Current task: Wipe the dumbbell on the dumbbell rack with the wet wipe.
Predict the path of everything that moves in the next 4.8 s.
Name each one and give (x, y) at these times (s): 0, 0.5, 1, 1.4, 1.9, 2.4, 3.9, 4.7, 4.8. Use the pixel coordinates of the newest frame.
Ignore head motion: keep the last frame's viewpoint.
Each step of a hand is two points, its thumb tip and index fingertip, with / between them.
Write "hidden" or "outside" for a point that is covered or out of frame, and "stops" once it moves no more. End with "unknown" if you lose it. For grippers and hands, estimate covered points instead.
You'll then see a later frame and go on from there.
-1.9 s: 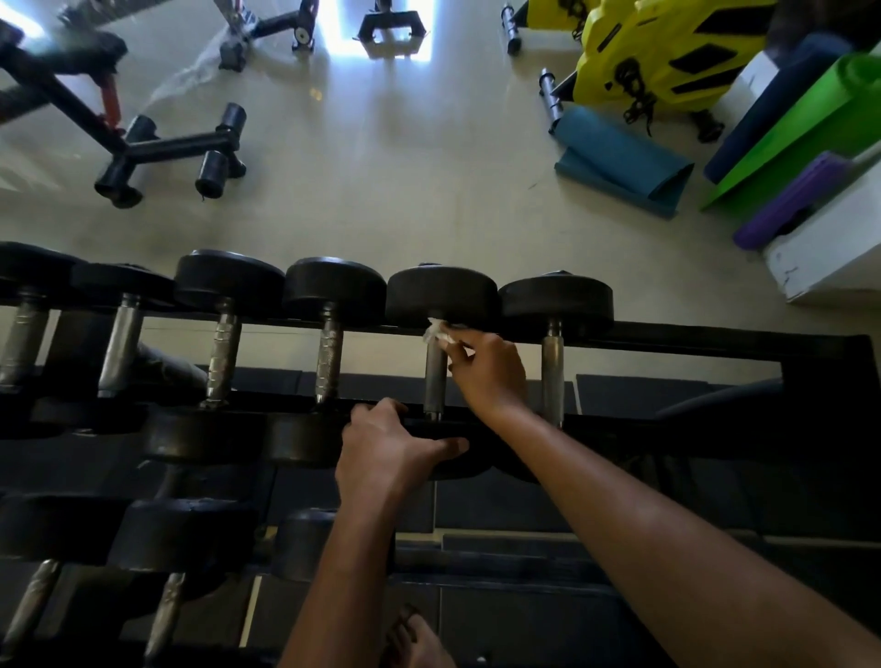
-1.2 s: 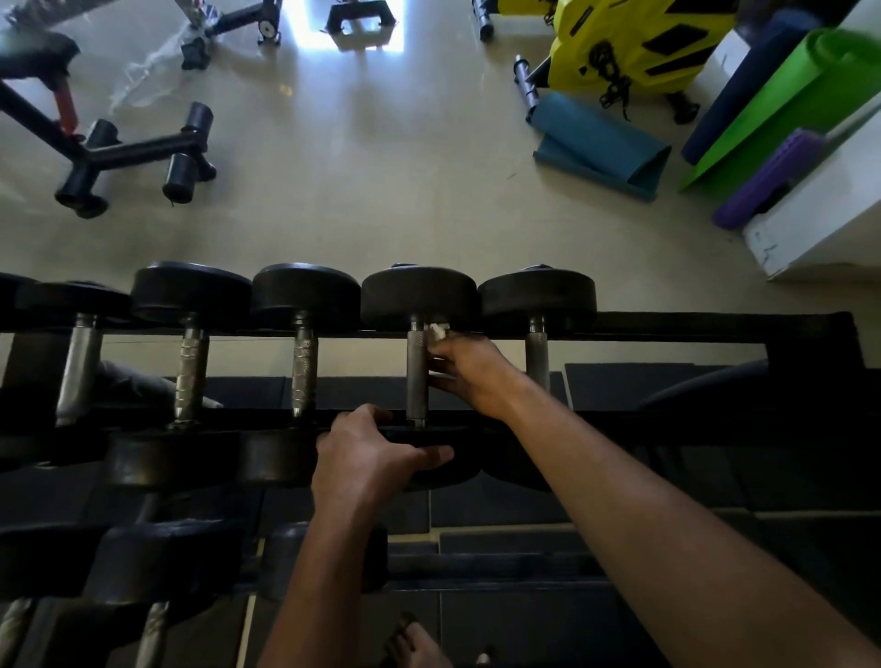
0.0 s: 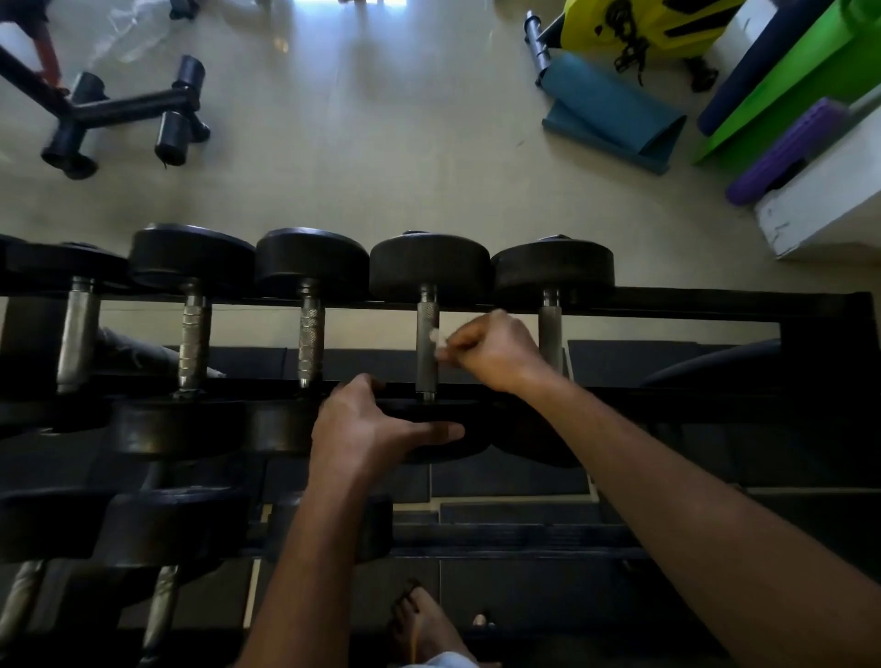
crumpled white wet wipe: (438, 340) (399, 316) (407, 343) (414, 381) (426, 376) (567, 357) (527, 385) (558, 387) (561, 387)
left hand: (459, 429)/(395, 390) (441, 437)/(391, 377) (432, 442)/(393, 395) (425, 447)/(382, 394) (458, 435)/(403, 366) (612, 443)/(544, 400) (596, 441)/(554, 396) (586, 439)/(537, 392) (588, 441)/(537, 392)
right hand: (438, 349)/(439, 347) (423, 311)/(399, 307) (417, 328)/(401, 333) (410, 371)/(411, 374) (437, 371)/(429, 361) (574, 362)/(567, 344) (533, 387)/(537, 373) (573, 386)/(567, 383) (572, 386)/(566, 384)

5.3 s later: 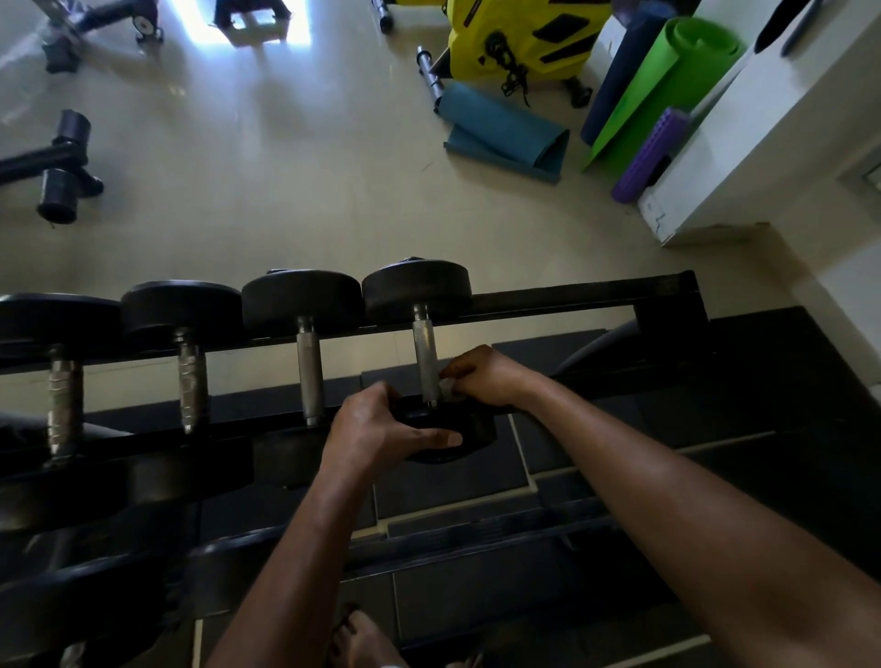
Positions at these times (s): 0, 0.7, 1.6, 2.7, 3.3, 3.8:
crumpled white wet wipe: (446, 387) (439, 383) (410, 333) (441, 318) (444, 331) (447, 366)
right hand: (445, 386)/(438, 383) (440, 382)/(433, 374) (421, 327)/(417, 325) (435, 329)/(425, 327) (437, 336)/(435, 339) (444, 369)/(442, 376)

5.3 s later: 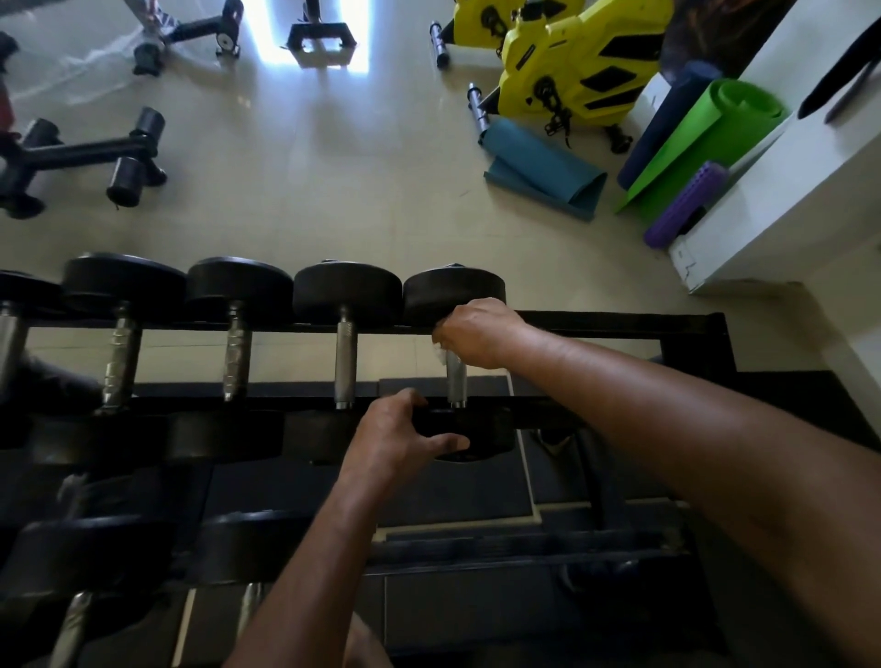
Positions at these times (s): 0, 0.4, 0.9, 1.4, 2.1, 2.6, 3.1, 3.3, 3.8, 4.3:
crumpled white wet wipe: (440, 347) (444, 379) (439, 397) (471, 385) (526, 490) outside hidden hidden hidden hidden
left hand: (460, 439)/(430, 399) (457, 438)/(428, 399) (455, 441)/(431, 403) (440, 417)/(421, 380) (422, 530)/(398, 470) outside unknown
right hand: (450, 336)/(436, 340) (451, 372)/(441, 372) (451, 394)/(431, 388) (479, 378)/(475, 367) (538, 478)/(532, 446) outside unknown

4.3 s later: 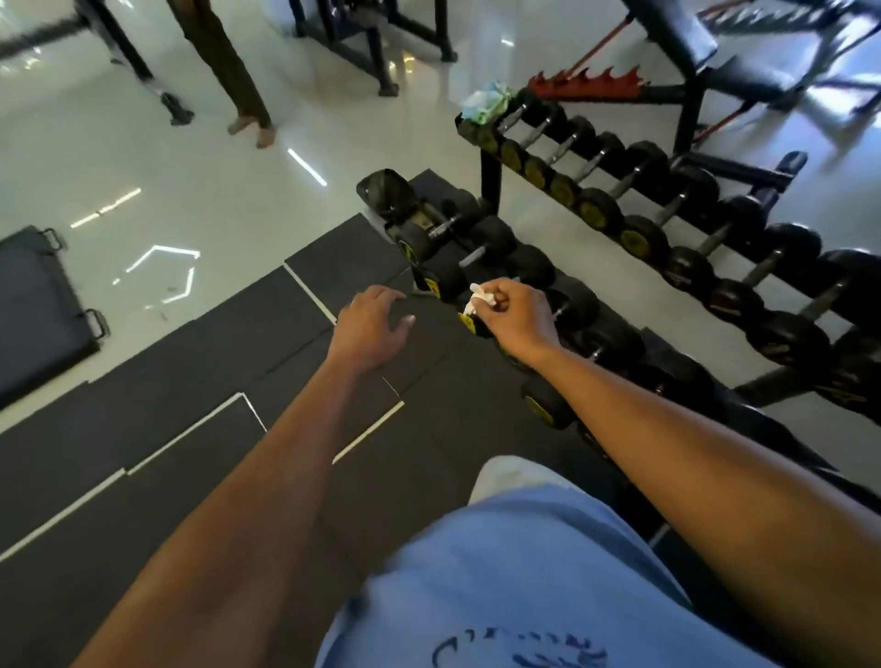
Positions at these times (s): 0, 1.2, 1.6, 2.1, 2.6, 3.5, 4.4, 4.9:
crumpled white wet wipe: (479, 298) (406, 151) (434, 198) (443, 232) (430, 227) (426, 230) (435, 238) (430, 233)
left hand: (410, 318)/(399, 299) (368, 155)/(374, 150) (408, 198)/(412, 195) (419, 227)/(416, 224) stops
right hand: (478, 301)/(480, 292) (404, 148)/(410, 151) (433, 194)/(437, 198) (440, 234)/(442, 228) (429, 228)/(432, 225) (423, 229)/(429, 231) (435, 239)/(436, 241) (425, 231)/(429, 233)

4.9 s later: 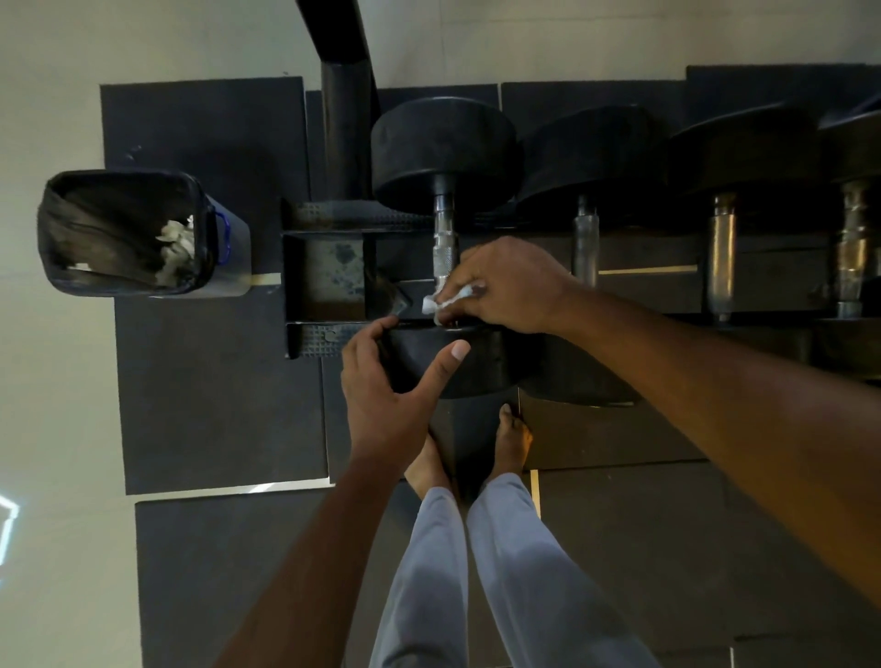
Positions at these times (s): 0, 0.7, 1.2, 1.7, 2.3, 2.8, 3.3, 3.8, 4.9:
crumpled white wet wipe: (446, 299) (417, 216) (441, 211) (463, 214) (461, 216) (463, 306) (467, 278) (412, 223) (427, 285)
right hand: (440, 312)/(437, 296) (416, 207)/(427, 212) (435, 212)/(442, 216) (459, 225)/(452, 221) (454, 223)/(452, 222) (472, 306)/(456, 308) (467, 280)/(466, 283) (432, 222)/(414, 219) (426, 268)/(425, 272)

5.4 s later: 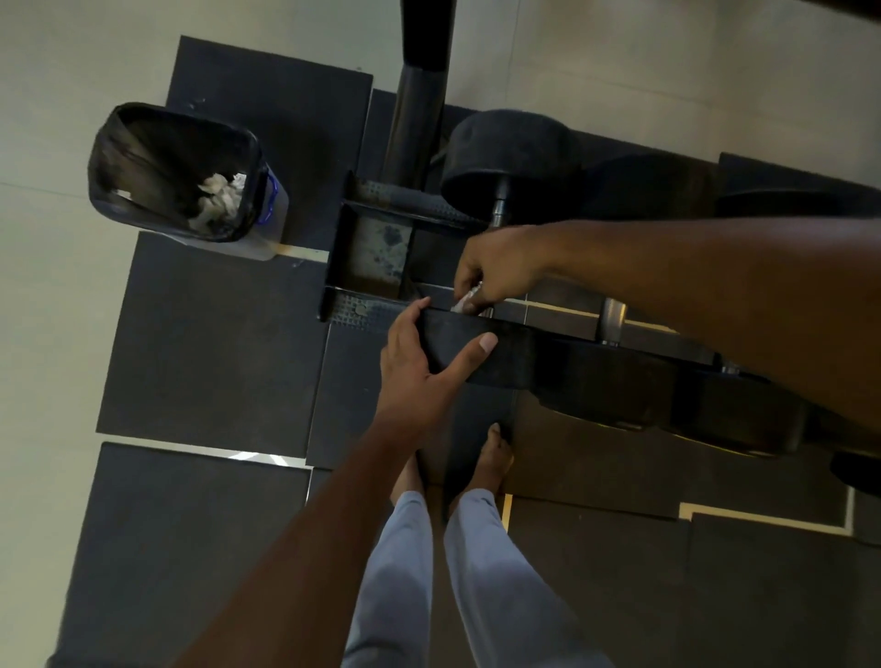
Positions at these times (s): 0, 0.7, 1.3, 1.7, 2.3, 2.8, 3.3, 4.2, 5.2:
crumpled white wet wipe: (465, 299) (655, 314) (634, 307) (607, 324) (612, 329) (628, 340) (617, 332) (625, 272) (624, 249)
left hand: (484, 343)/(428, 297) (640, 358)/(598, 301) (633, 373)/(582, 320) (635, 372)/(577, 320) (638, 371)/(576, 320) (632, 371)/(579, 322) (631, 370)/(581, 324) (630, 369)/(584, 327) (630, 369)/(587, 329)
right hand: (459, 311)/(460, 312) (663, 311)/(654, 309) (639, 313)/(626, 302) (596, 334)/(617, 333) (611, 335)/(627, 339) (626, 339)/(629, 346) (623, 337)/(609, 338) (632, 256)/(622, 255) (638, 246)/(622, 238)

